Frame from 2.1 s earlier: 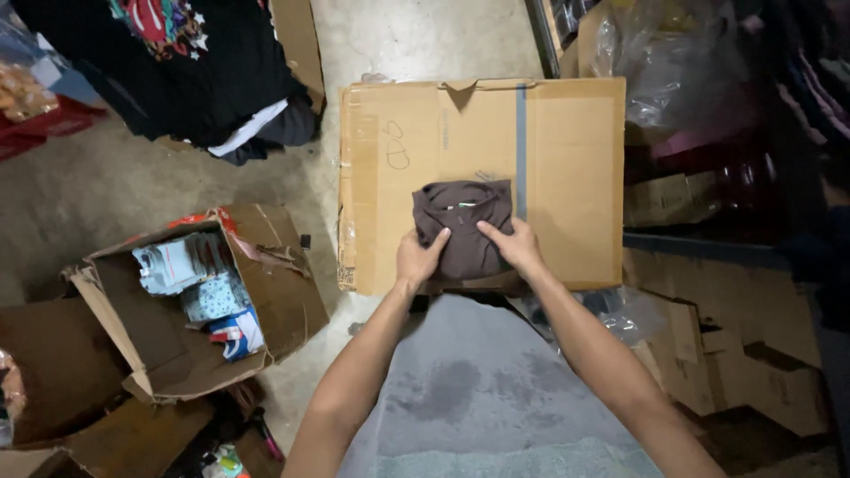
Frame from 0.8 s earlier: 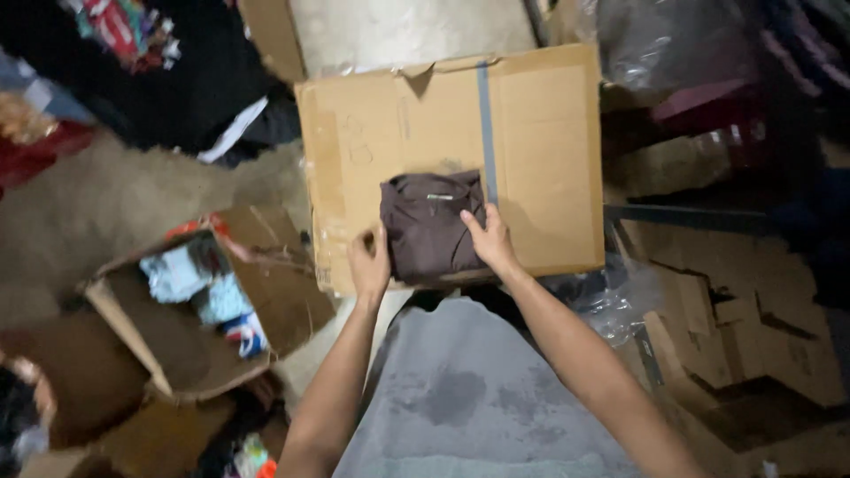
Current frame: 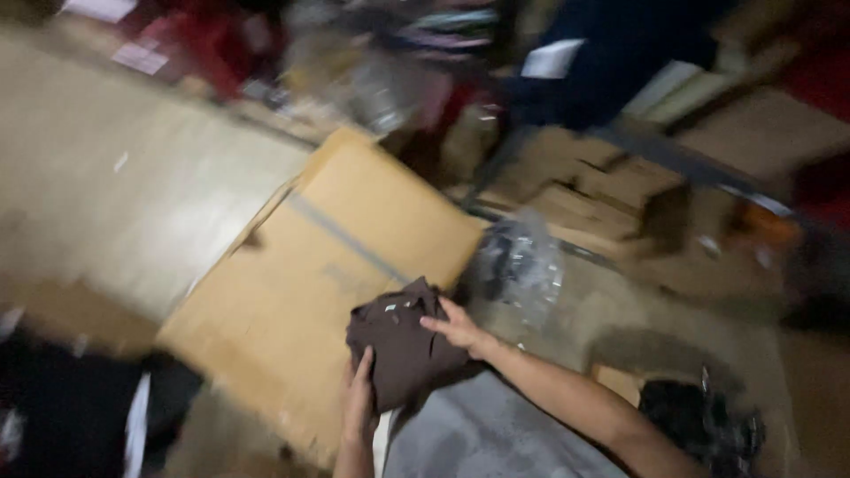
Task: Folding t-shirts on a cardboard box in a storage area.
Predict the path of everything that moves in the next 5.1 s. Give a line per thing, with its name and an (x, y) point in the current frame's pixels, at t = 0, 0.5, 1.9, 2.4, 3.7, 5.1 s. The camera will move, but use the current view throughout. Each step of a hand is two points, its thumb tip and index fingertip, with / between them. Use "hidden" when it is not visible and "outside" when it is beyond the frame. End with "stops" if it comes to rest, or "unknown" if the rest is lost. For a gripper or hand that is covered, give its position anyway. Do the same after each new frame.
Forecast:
folded brown t-shirt: (405, 343) (543, 287) outside outside outside outside
left hand: (368, 349)/(367, 340) (544, 260)/(536, 243) outside outside outside (543, 331)/(531, 317)
right hand: (424, 320)/(423, 298) (645, 274)/(632, 256) outside outside outside (601, 312)/(594, 298)

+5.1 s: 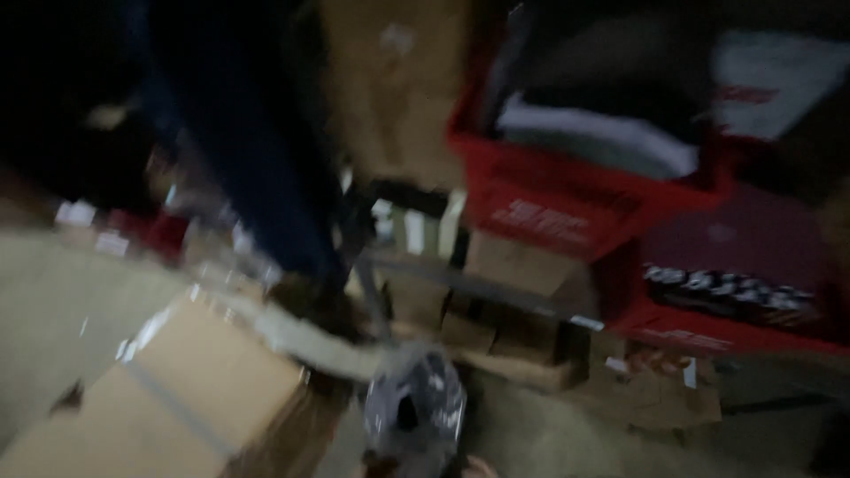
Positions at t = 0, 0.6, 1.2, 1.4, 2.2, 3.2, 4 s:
plain black t-shirt: hidden hidden hidden hidden hidden (389, 381) (446, 341)
left hand: (395, 475)/(392, 456) outside/(373, 477) outside outside outside outside/(340, 469) (423, 396)/(419, 387)
right hand: (464, 449)/(464, 431) (425, 462)/(423, 437) outside outside outside outside/(450, 470) (446, 377)/(443, 371)

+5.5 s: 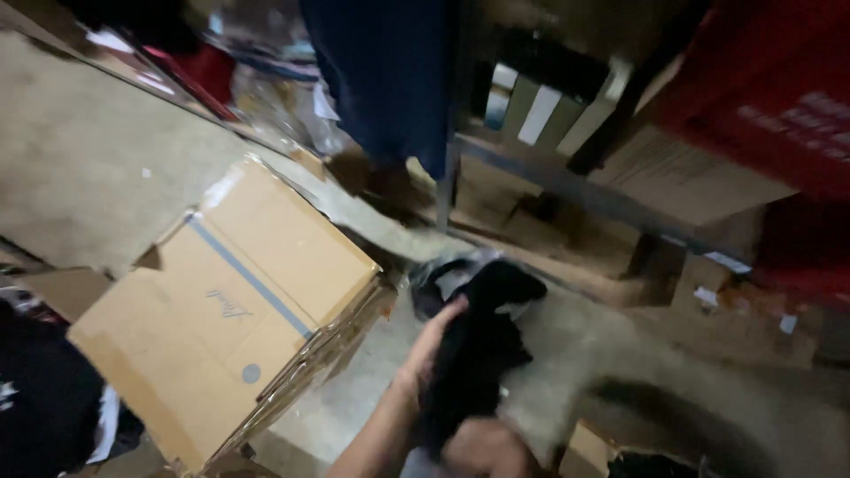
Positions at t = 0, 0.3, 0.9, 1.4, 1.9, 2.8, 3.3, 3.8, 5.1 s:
plain black t-shirt: (475, 348) (411, 288) (278, 419) (217, 337) (248, 411) (201, 346) outside outside (206, 393)
left hand: (454, 311)/(470, 317) (374, 336)/(374, 268) outside outside outside outside outside outside outside
right hand: (465, 421)/(456, 416) (461, 432)/(447, 394) (389, 297)/(357, 278) (334, 303)/(318, 265) (359, 375)/(374, 363) unknown

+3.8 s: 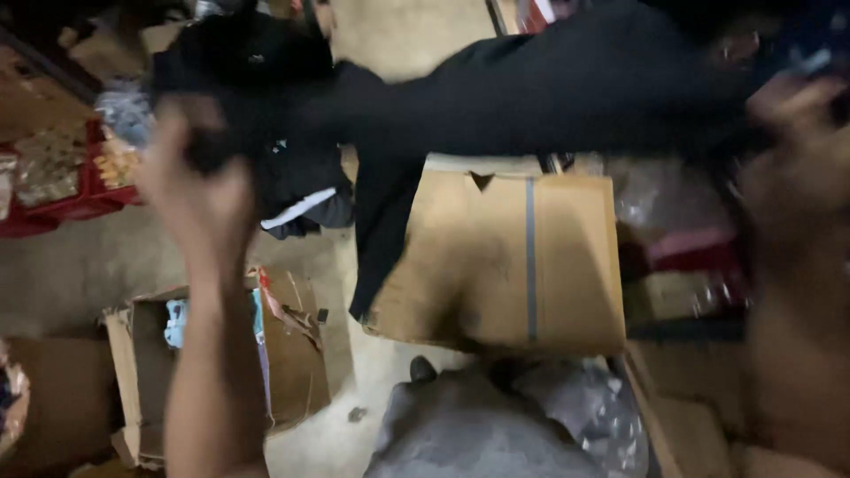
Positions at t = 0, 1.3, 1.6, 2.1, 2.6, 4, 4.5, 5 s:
plain black t-shirt: (491, 106) (469, 222) (479, 228) (477, 204) (484, 216) (466, 227) (479, 251) (469, 252)
left hand: (222, 155)/(220, 136) (356, 309)/(348, 302) (396, 341)/(392, 334) (354, 229)/(348, 199) (309, 289)/(298, 244) (354, 286)/(331, 269) (332, 308)/(322, 307) (329, 317)/(323, 323)

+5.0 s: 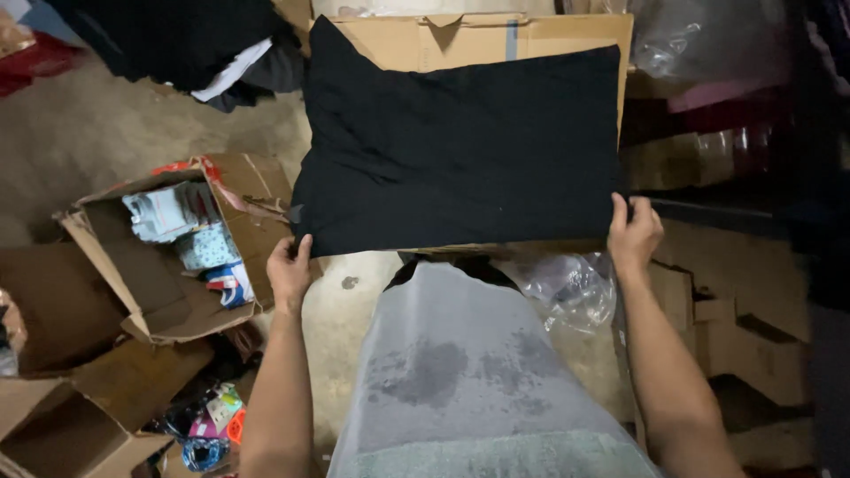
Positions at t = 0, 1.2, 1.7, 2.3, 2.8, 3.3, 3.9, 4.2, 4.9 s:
plain black t-shirt: (458, 157) (422, 173) (424, 176) (413, 185) (415, 175) (442, 177) (430, 178) (390, 170) (410, 163)
left hand: (307, 235)/(304, 240) (352, 223)/(344, 206) (346, 229)/(341, 209) (344, 232)/(341, 210) (316, 170)/(296, 130) (334, 146)/(328, 112) (323, 148)/(328, 118) (286, 171)/(281, 178) (300, 220)/(297, 186)
right hand: (614, 196)/(625, 204) (344, 150)/(349, 136) (359, 161)/(359, 156) (383, 139)/(381, 135) (430, 165)/(428, 149) (398, 150)/(399, 142) (390, 152)/(389, 141) (373, 193)/(370, 181) (529, 226)/(540, 201)

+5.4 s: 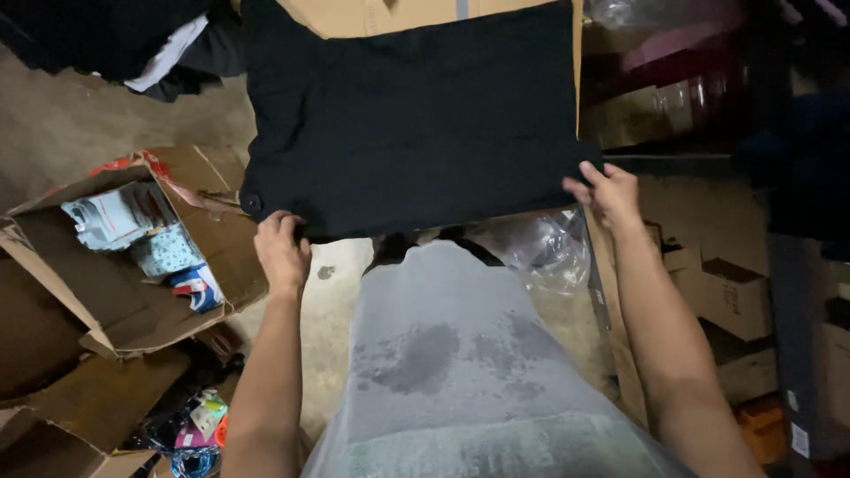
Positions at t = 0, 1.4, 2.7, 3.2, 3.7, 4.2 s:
plain black t-shirt: (418, 130) (452, 124) (484, 130) (431, 119) (434, 103) (419, 124)
left hand: (300, 237)/(299, 221) (293, 232)/(266, 224) (347, 181)/(332, 173) (302, 43)/(285, 47) (277, 16)/(276, 10) (296, 108)/(284, 113)
right hand: (584, 165)/(587, 157) (594, 191)/(607, 190) (578, 180)/(582, 177) (579, 33)/outside (620, 57)/(632, 52) (550, 109)/(555, 93)

